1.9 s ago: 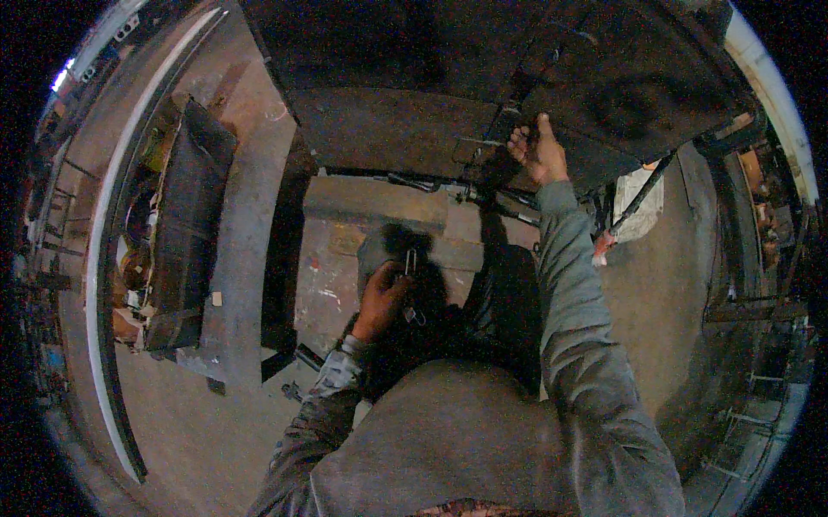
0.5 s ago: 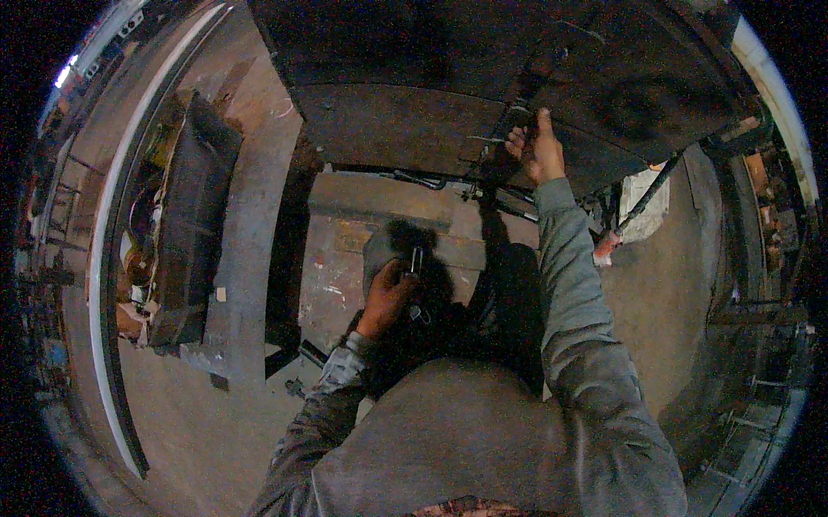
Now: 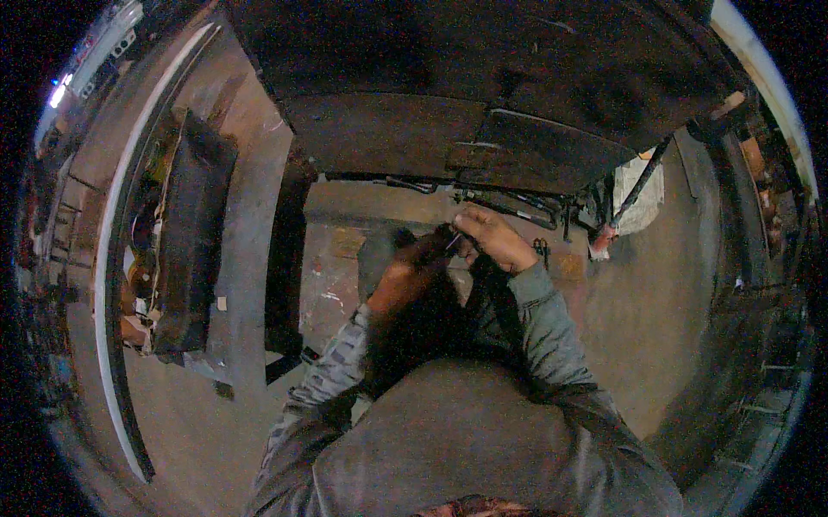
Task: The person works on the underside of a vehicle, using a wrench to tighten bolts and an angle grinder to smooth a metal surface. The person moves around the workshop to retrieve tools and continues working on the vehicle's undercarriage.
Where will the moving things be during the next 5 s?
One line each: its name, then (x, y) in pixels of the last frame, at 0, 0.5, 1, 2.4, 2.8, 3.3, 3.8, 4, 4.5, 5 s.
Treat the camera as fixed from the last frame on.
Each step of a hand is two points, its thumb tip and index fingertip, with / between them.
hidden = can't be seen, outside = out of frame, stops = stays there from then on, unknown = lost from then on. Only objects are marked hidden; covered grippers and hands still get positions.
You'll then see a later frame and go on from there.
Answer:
large long-shackle padlock: (452, 242) (505, 200) (542, 90) (517, 75) stops
small silver padlock: hidden hidden hidden (492, 131) hidden hidden hidden (479, 123) (465, 145) (392, 264)
bunch of keys: hidden hidden hidden (504, 113) (504, 114) (503, 114) (502, 114) (495, 115) (482, 131) (401, 255)
small dark metal cabinet door: (543, 151) (543, 151) (543, 151) (543, 151) (543, 151) (543, 151) (543, 151) (543, 151) (543, 151) (557, 162)
left hand: (443, 259)/(445, 244) (503, 209)/(506, 189) (527, 96)/(523, 78) (518, 89)/(514, 76) (517, 89)/(507, 70) (515, 87)/(501, 63) (500, 82)/(489, 63) (497, 82)/(496, 76) (482, 107)/(482, 100) (391, 236)/(397, 228)
right hand: (458, 219)/(457, 226) (518, 189)/(515, 197) (567, 87)/(555, 87) (527, 69)/(533, 64) (524, 69)/(530, 64) (517, 65)/(530, 61) (515, 70)/(528, 64) (518, 71)/(529, 63) (520, 78)/(527, 69) (510, 141)/(516, 147)

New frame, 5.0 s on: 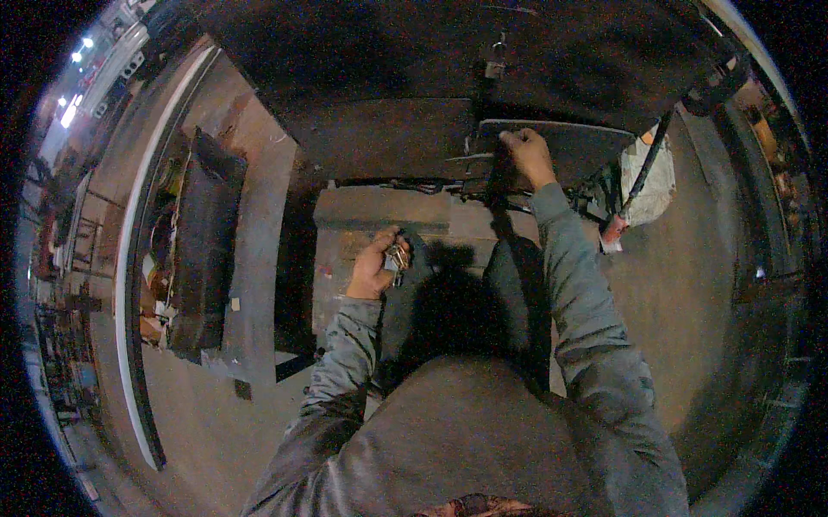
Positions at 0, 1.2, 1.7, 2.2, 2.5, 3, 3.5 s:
bunch of keys: (401, 255) (461, 188) (462, 177) (466, 178) (455, 175) hidden hidden
small dark metal cabinet door: (554, 151) (532, 146) (525, 148) (521, 151) stops
left hand: (390, 237)/(396, 229) (459, 155)/(460, 149) (460, 155)/(456, 140) (463, 152)/(457, 137) (443, 155)/(433, 142) (456, 162)/(443, 144) (456, 165)/(445, 144)
right hand: (501, 134)/(510, 140) (493, 123)/(511, 124) (528, 98)/(544, 97) (525, 108)/(544, 93) (521, 106)/(540, 96) (526, 109)/(545, 99) (526, 110)/(545, 101)

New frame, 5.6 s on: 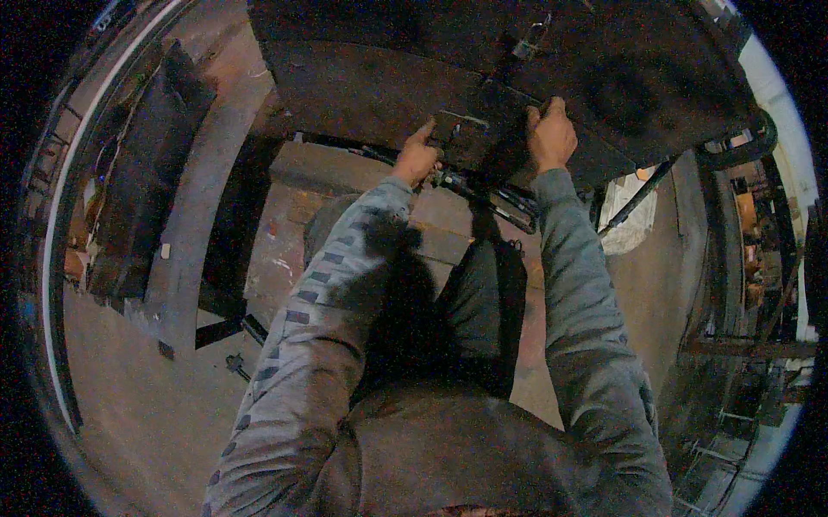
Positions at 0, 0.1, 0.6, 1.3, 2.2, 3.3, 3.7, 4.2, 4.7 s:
small silver padlock: hidden hidden hidden hidden (388, 237) (396, 234) (422, 247) (423, 263) (431, 254)
bunch of keys: (435, 173) (436, 173) (441, 175) (438, 178) (394, 221) (403, 215) (409, 229) hidden hidden
left hand: (435, 149)/(434, 119) (435, 150)/(434, 121) (440, 148)/(441, 130) (447, 157)/(449, 142) (391, 213)/(402, 196) (387, 202)/(409, 193) (402, 224)/(412, 209) (418, 283)/(427, 254) (419, 271)/(426, 245)
right hand: (532, 107)/(550, 107) (532, 107)/(552, 106) (523, 105)/(537, 116) (520, 106)/(530, 116) (422, 273)/(421, 256) (394, 269)/(398, 253) (428, 264)/(429, 264) (445, 257)/(444, 266) (449, 251)/(437, 248)

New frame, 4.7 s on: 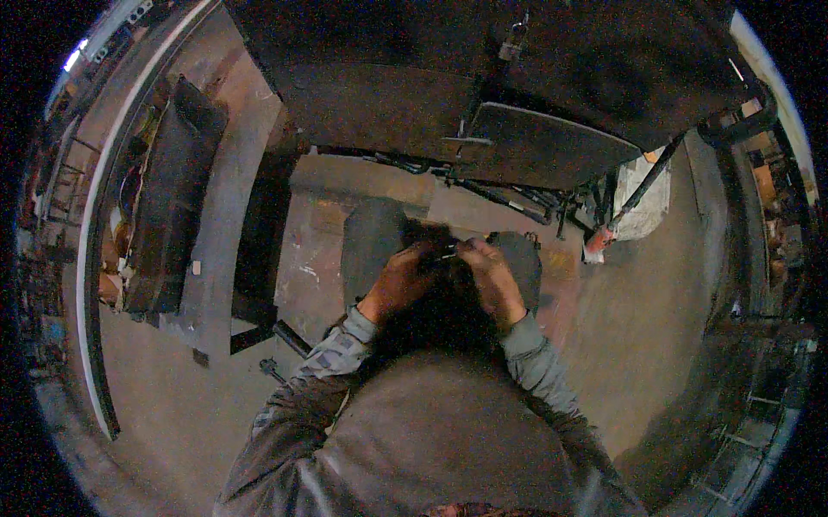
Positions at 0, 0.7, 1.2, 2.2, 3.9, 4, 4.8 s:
small silver padlock: (446, 252) (450, 240) (452, 242) (448, 186) (446, 165) (454, 163) (446, 161)
small dark metal cabinet door: (541, 147) (541, 147) (541, 147) (555, 136) (557, 120) stops
left hand: (436, 269)/(441, 244) (438, 256)/(442, 241) (442, 250)/(443, 235) (436, 202)/(436, 190) (448, 173)/(445, 172) (448, 172)/(447, 172) (441, 164)/(439, 152)
right hand: (463, 249)/(452, 246) (464, 246)/(460, 241) (479, 239)/(470, 237) (496, 119)/(500, 130) (456, 152)/(456, 160) (456, 153)/(456, 160) (457, 157)/(452, 155)

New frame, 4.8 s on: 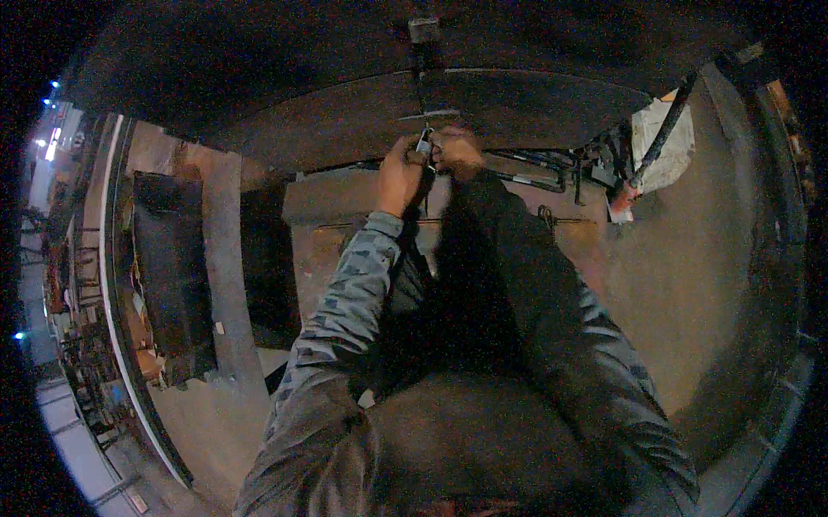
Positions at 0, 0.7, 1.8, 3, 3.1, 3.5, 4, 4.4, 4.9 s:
small silver padlock: (424, 146) (440, 131) (443, 129) hidden hidden hidden hidden (455, 116) (455, 116)
bunch of keys: (432, 164) (444, 150) (445, 153) hidden hidden hidden hidden hidden hidden
left hand: (418, 154)/(413, 140) (431, 137)/(427, 130) (433, 152)/(435, 142) (359, 390)/(364, 393) (367, 395)/(370, 400) (360, 366)/(364, 376) (357, 362)/(359, 369) (359, 373)/(353, 374) (364, 368)/(359, 365)
right hand: (437, 138)/(432, 136) (448, 127)/(451, 123) (451, 132)/(452, 123) (578, 206)/(571, 200) (576, 209)/(569, 204) (585, 215)/(579, 209) (579, 244)/(574, 240) (561, 280)/(560, 279) (552, 275)/(550, 274)

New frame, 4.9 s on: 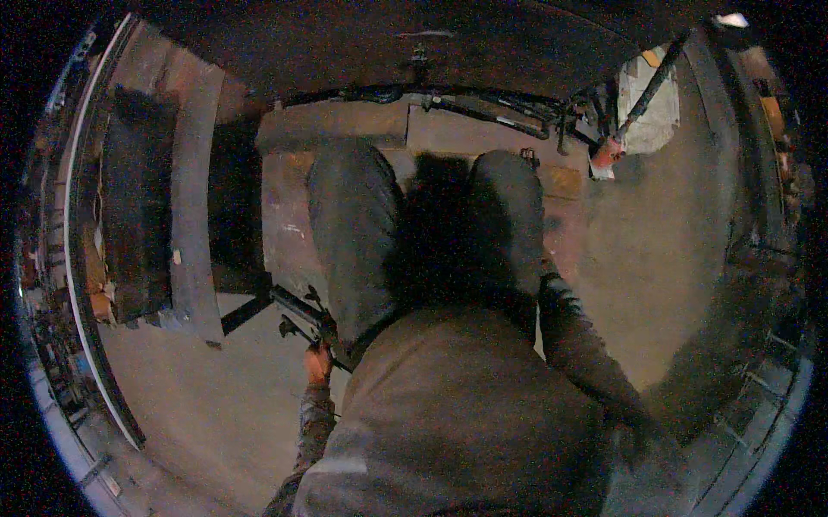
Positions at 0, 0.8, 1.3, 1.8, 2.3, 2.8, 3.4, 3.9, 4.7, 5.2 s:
threaded rod tool with metal clamps: (320, 348) (199, 265) (251, 274) (278, 248) (281, 246) (270, 251) (272, 267) (263, 236) hidden hidden
left hand: (325, 348)/(320, 345) (209, 267)/(209, 264) (256, 273)/(248, 270) (286, 252)/(276, 254) (304, 246)/(297, 246) (293, 250)/(286, 248) (285, 260)/(282, 262) (281, 239)/(278, 241) (131, 122)/(198, 125) unknown
right hand: (527, 248)/(525, 248) (531, 241)/(527, 241) (545, 206)/(545, 206) (693, 166)/(699, 151) unknown

